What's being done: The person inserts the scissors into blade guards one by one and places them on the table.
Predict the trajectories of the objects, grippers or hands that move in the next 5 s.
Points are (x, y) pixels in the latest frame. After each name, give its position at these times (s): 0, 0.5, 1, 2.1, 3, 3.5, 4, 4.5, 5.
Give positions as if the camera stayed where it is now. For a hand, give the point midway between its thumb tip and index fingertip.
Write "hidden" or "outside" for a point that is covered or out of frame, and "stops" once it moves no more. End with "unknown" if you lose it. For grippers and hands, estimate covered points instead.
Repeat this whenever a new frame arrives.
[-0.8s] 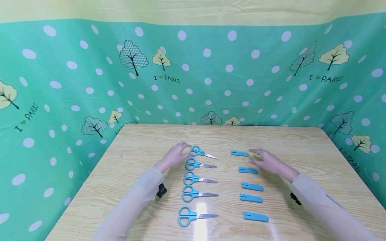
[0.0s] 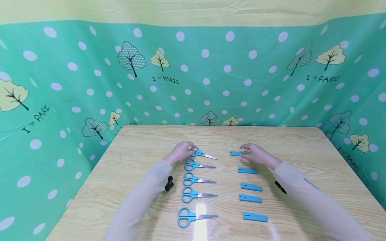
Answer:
blue-handled scissors: (201, 154) (202, 154) (202, 154) (203, 154) (205, 153) (206, 157) (206, 164) (206, 166) (207, 167)
blue blade guard: (238, 154) (238, 153) (238, 153) (237, 154) (239, 154) (243, 161) (244, 169) (242, 171) (241, 172)
left hand: (193, 151) (194, 152) (194, 153) (194, 154) (197, 154) (196, 158) (196, 165) (197, 167) (197, 169)
right hand: (239, 153) (238, 154) (235, 155) (235, 156) (236, 156) (239, 163) (240, 171) (239, 174) (238, 175)

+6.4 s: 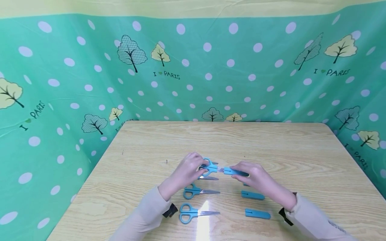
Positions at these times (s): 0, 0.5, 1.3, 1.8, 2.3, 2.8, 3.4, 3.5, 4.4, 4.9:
blue-handled scissors: (212, 168) (212, 169) (215, 172) (216, 172) (228, 168) (242, 161) (260, 157) (264, 156) (281, 158) (284, 160)
blue blade guard: (236, 172) (234, 173) (233, 174) (234, 174) (246, 171) (260, 166) (279, 163) (282, 163) (298, 165) (300, 167)
left hand: (207, 170) (207, 171) (211, 174) (211, 175) (205, 171) (194, 172) (181, 172) (180, 172) (173, 176) (172, 177)
right hand: (231, 175) (230, 175) (227, 177) (228, 176) (240, 172) (255, 167) (275, 164) (278, 164) (296, 165) (298, 167)

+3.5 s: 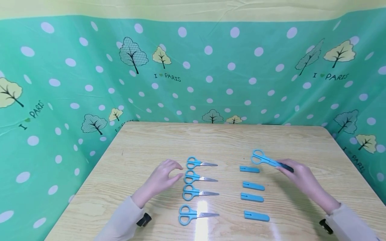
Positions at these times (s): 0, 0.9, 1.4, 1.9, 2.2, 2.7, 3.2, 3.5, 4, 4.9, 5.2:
blue-handled scissors: (264, 159) (281, 160) (283, 163) (284, 164) stops
blue blade guard: (282, 165) (297, 168) (299, 170) (299, 171) (298, 172) (300, 176) stops
left hand: (180, 174) (174, 177) (172, 179) (171, 179) (171, 178) (172, 176) (178, 170) (183, 166) (188, 162) (192, 164) (192, 164)
right hand: (277, 167) (295, 167) (297, 170) (296, 172) (297, 175) (295, 174) (279, 169) (268, 167) (255, 168) (246, 169) (246, 170)

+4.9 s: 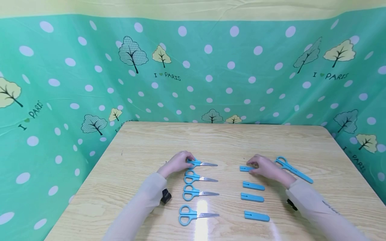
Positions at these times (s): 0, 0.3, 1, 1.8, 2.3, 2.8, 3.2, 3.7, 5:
blue-handled scissors: (200, 163) (200, 163) (200, 163) (200, 163) (201, 163) (201, 166) (202, 168) (205, 172) (209, 174)
blue blade guard: (249, 169) (248, 169) (248, 168) (249, 167) (249, 168) (246, 170) (244, 173) (242, 176) (238, 177)
left hand: (192, 164) (192, 164) (191, 164) (191, 164) (191, 164) (192, 168) (192, 171) (194, 174) (200, 176)
right hand: (246, 169) (246, 170) (246, 170) (246, 169) (246, 169) (243, 172) (239, 175) (238, 178) (235, 180)

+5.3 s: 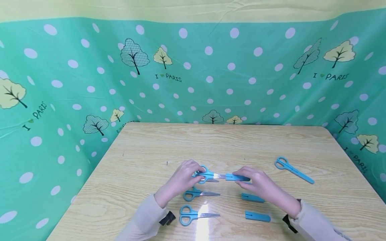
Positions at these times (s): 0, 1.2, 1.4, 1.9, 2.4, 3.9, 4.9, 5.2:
blue-handled scissors: (211, 175) (212, 176) (212, 176) (213, 176) (214, 178) (228, 173) (241, 164) (242, 164)
blue blade guard: (238, 177) (234, 179) (233, 179) (232, 178) (230, 179) (246, 176) (257, 167) (257, 166)
left hand: (203, 177) (205, 179) (205, 179) (208, 180) (209, 181) (205, 178) (192, 181) (190, 181)
right hand: (234, 180) (230, 182) (230, 182) (228, 181) (227, 182) (242, 178) (253, 169) (253, 168)

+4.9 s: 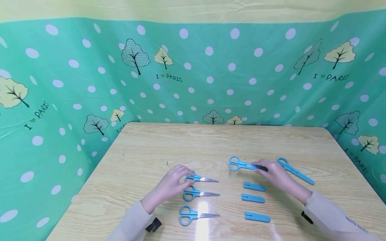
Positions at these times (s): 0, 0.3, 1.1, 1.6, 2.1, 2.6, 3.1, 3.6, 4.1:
left hand: (192, 181) (190, 181) (187, 182) (184, 183) (180, 185) (177, 187) (178, 184) (183, 179) (188, 176)
right hand: (253, 169) (253, 168) (251, 167) (250, 167) (250, 169) (250, 169) (251, 169) (249, 174) (249, 179)

